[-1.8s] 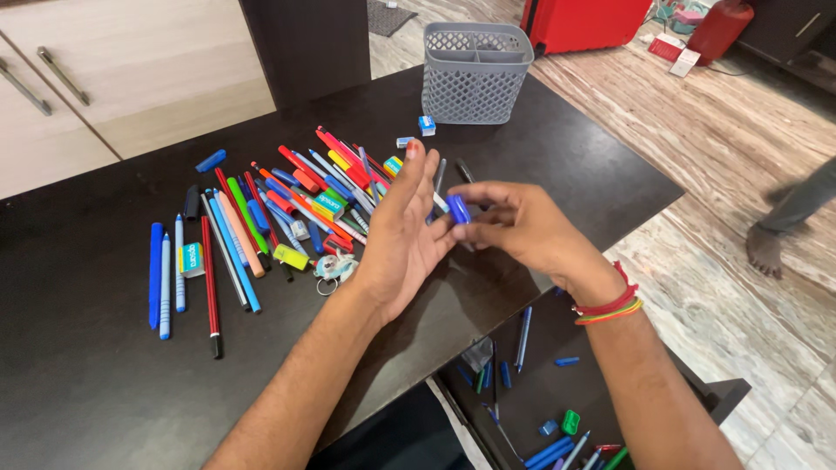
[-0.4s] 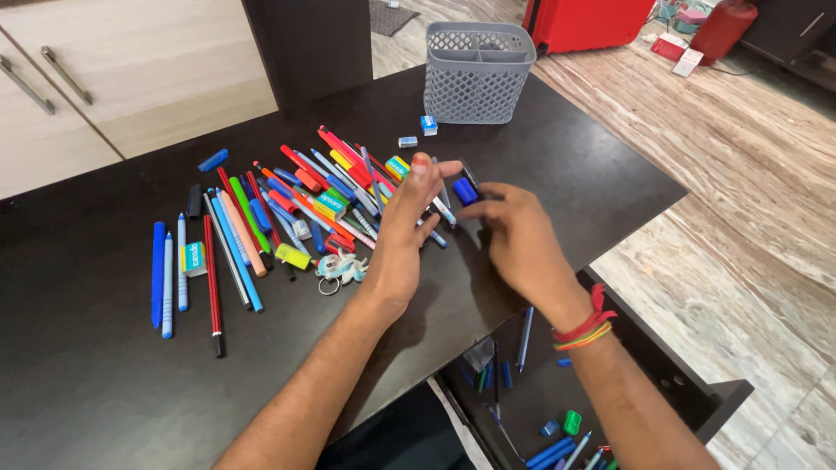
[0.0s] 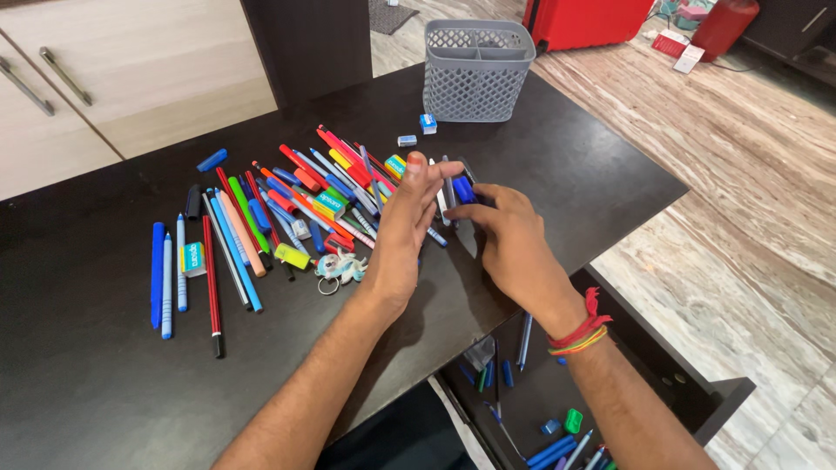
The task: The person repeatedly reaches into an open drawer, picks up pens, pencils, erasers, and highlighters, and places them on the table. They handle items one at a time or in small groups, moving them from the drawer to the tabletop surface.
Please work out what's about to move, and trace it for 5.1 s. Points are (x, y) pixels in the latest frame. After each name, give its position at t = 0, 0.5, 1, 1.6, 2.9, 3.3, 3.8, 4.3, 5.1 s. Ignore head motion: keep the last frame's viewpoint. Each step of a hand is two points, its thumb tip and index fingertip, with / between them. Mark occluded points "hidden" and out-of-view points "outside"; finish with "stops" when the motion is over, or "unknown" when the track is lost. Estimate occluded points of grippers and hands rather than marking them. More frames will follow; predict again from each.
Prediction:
green sharpener: (573, 420) (573, 420) (573, 420) (573, 420) outside (599, 459) (618, 433) (616, 426) (612, 416)
blue sharpener: (551, 426) (551, 426) (551, 426) (551, 426) hidden hidden hidden (558, 410) (543, 414)
purple pen cap: hidden hidden hidden hidden hidden (569, 433) (567, 405) (564, 389) (550, 390)
light blue ballpoint pen: hidden hidden hidden hidden hidden hidden (589, 437) (611, 435) (596, 411)
blue sketch pen: hidden hidden hidden hidden hidden (580, 440) (604, 411) (626, 408) (617, 398)
left hand: (405, 164)/(451, 163) (412, 170)/(460, 166) (662, 407)/(666, 363) (575, 455)/(578, 415) outside/(561, 462) (577, 459)/(565, 438) (569, 415)/(571, 405) (564, 399)/(573, 392) (555, 392)/(567, 391)
right hand: (484, 232)/(454, 214) (559, 232)/(540, 216) (679, 304)/(656, 292) (598, 414)/(591, 392) outside (582, 453)/(582, 451) (588, 419)/(586, 422) (599, 407)/(593, 433) (620, 385)/(590, 384)

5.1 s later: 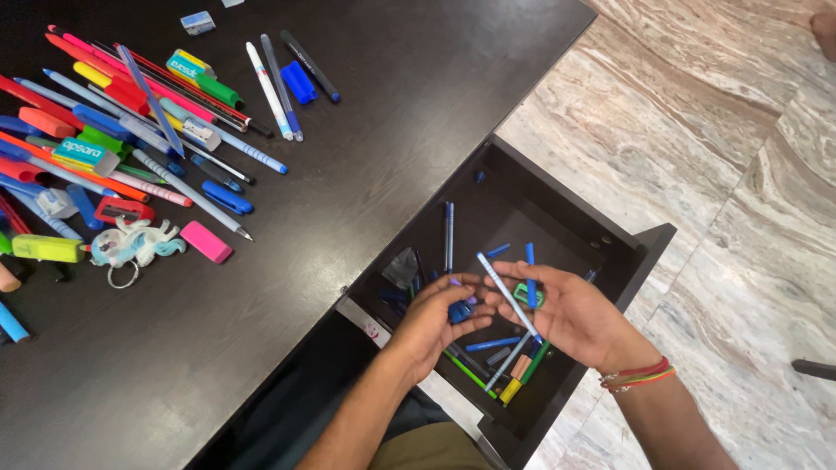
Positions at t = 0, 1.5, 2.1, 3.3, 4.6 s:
green sharpener: (528, 295) (543, 202) (308, 80) (248, 89) (263, 109)
blue sharpener: (460, 311) (453, 223) (220, 109) (229, 79) (236, 88)
purple pen cap: (460, 287) (429, 228) (190, 119) (201, 89) (215, 133)
light blue ballpoint pen: (508, 298) (510, 193) (300, 85) (237, 64) (262, 95)
blue sketch pen: (532, 275) (574, 183) (319, 51) (259, 172) (259, 172)
left hand: (465, 288)/(479, 283) (393, 161)/(455, 156) outside/(157, 33) outside outside
right hand: (529, 265)/(501, 270) (570, 170)/(487, 150) outside/(207, 14) outside outside

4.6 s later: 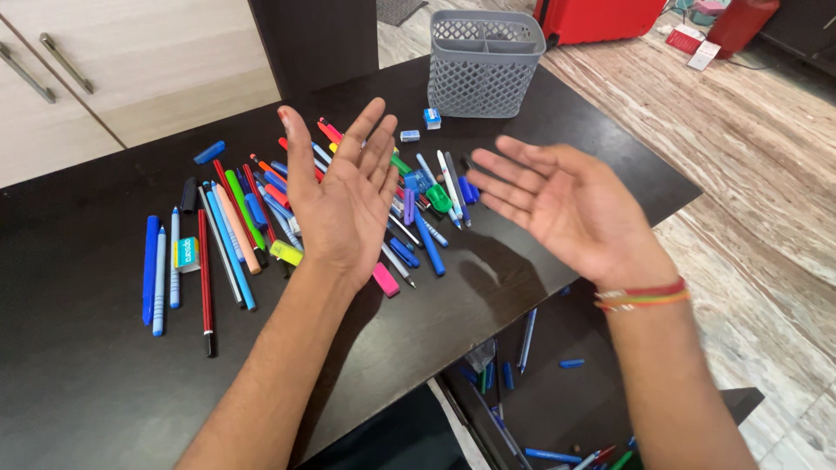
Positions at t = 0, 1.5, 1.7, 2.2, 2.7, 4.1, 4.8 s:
peach marker cap: hidden hidden hidden hidden hidden (556, 446) (552, 469)
light blue and dark blue pens: hidden outside outside hidden hidden (572, 444) (561, 456)
left hand: (279, 122)/(381, 102) outside/(575, 419) outside/(555, 441) outside/(534, 467) (560, 469)/(536, 465) (552, 338)/(545, 331) (543, 341)/(544, 341)
right hand: (541, 149)/(500, 148) outside/(567, 440) outside/(552, 455) outside outside (587, 397)/(567, 406) (565, 401)/(540, 422)

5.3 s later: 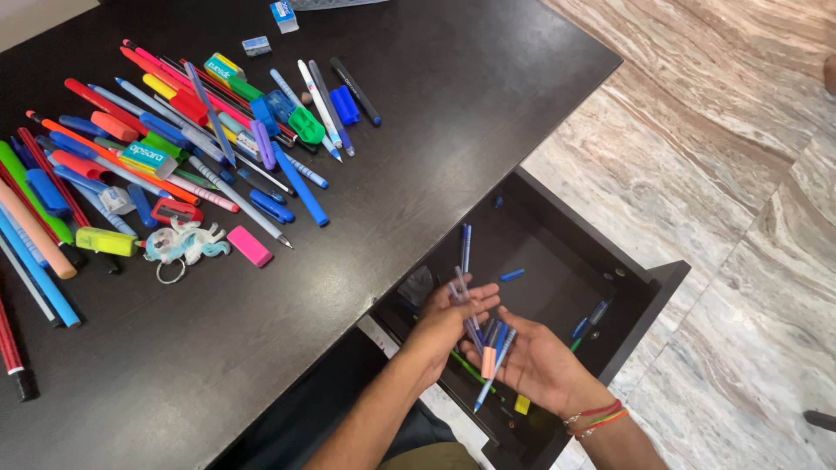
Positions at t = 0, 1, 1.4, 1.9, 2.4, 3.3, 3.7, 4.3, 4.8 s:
peach marker cap: (489, 362) (504, 330) (502, 324) (497, 317) (551, 297) (439, 189) (242, 146) outside outside
purple and grey pens: (468, 313) (461, 322) (472, 324) (483, 323) (526, 304) (410, 208) (232, 189) outside outside
light blue and dark blue pens: (498, 359) (521, 333) (525, 325) (536, 317) (595, 287) (512, 185) (364, 149) (97, 136) outside
left hand: (473, 298)/(470, 271) (480, 299)/(484, 301) (496, 319)/(498, 315) (495, 319)/(505, 318) (537, 273)/(551, 292) (402, 145)/(451, 180) (168, 111)/(253, 138) outside outside
right hand: (506, 309)/(478, 323) (543, 289)/(521, 301) (531, 300)/(519, 297) (550, 284)/(531, 284) (659, 236)/(584, 250) (589, 83)/(486, 135) (372, 13)/(290, 98) outside outside

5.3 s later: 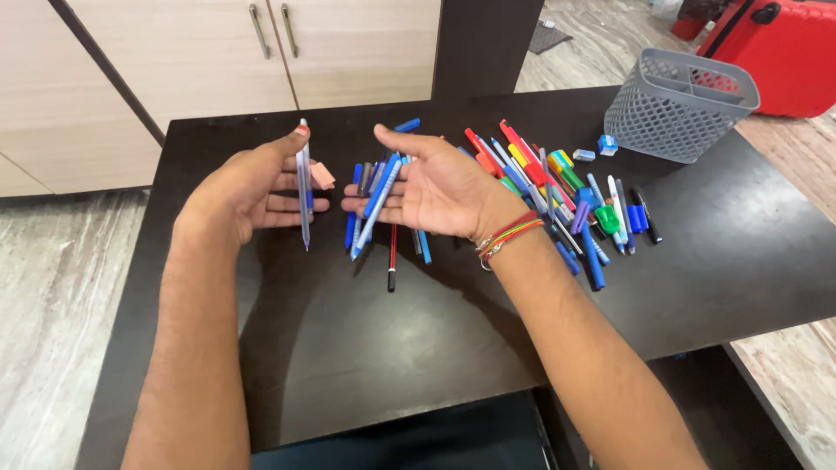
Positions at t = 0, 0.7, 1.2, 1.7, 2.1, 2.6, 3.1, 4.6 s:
purple and grey pens: (304, 189) (316, 203) (335, 211) stops
light blue and dark blue pens: (380, 196) (366, 208) (354, 207) (352, 214) stops
small white and blue eraser: (584, 154) (584, 154) (584, 154) (584, 154) (584, 154) (584, 154) (579, 128) (565, 163)
left hand: (302, 126)/(320, 172) (299, 134)/(308, 174) (302, 140)/(304, 173) (303, 147)/(306, 177) (314, 159)/(312, 188) (314, 162)/(313, 188) (319, 162)/(319, 184) (412, 160)/(407, 140)
right hand: (383, 126)/(358, 178) (389, 112)/(342, 183) (409, 106)/(350, 193) (417, 97)/(362, 185) (445, 97)/(442, 103) (575, 112)/(560, 99) (583, 142)/(567, 128) (575, 172)/(560, 154)

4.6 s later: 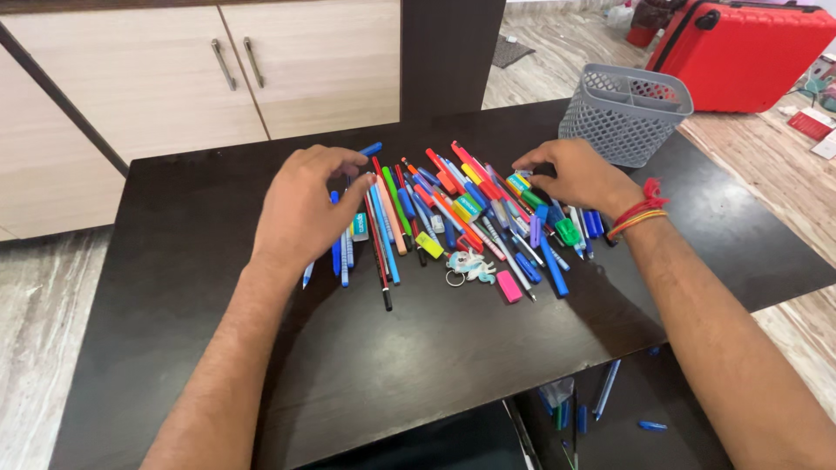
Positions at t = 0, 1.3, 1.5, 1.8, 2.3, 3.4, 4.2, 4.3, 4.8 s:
small white and blue eraser: (524, 174) (550, 203) stops
lime green pencil: hidden (609, 438) (609, 438) (609, 438) (609, 438) (609, 438) (729, 446) (727, 444) (740, 436)
bunch of dark pens and caps: hidden (595, 410) (595, 410) (595, 410) hidden hidden (619, 455) (622, 454) (626, 420)
left hand: (366, 182)/(361, 164) (471, 206)/(470, 166) (494, 214)/(494, 174) (587, 258)/(593, 210) (711, 411)/(725, 382) outside/(629, 424) (613, 454)/(623, 444) (620, 449)/(622, 442) (629, 423)/(622, 437)
right hand: (532, 182)/(517, 165) (593, 206)/(568, 188) (662, 246)/(645, 222) (768, 357)/(750, 336) (734, 449)/(723, 425) outside/(638, 448) outside/(634, 460) outside/(636, 466) outside

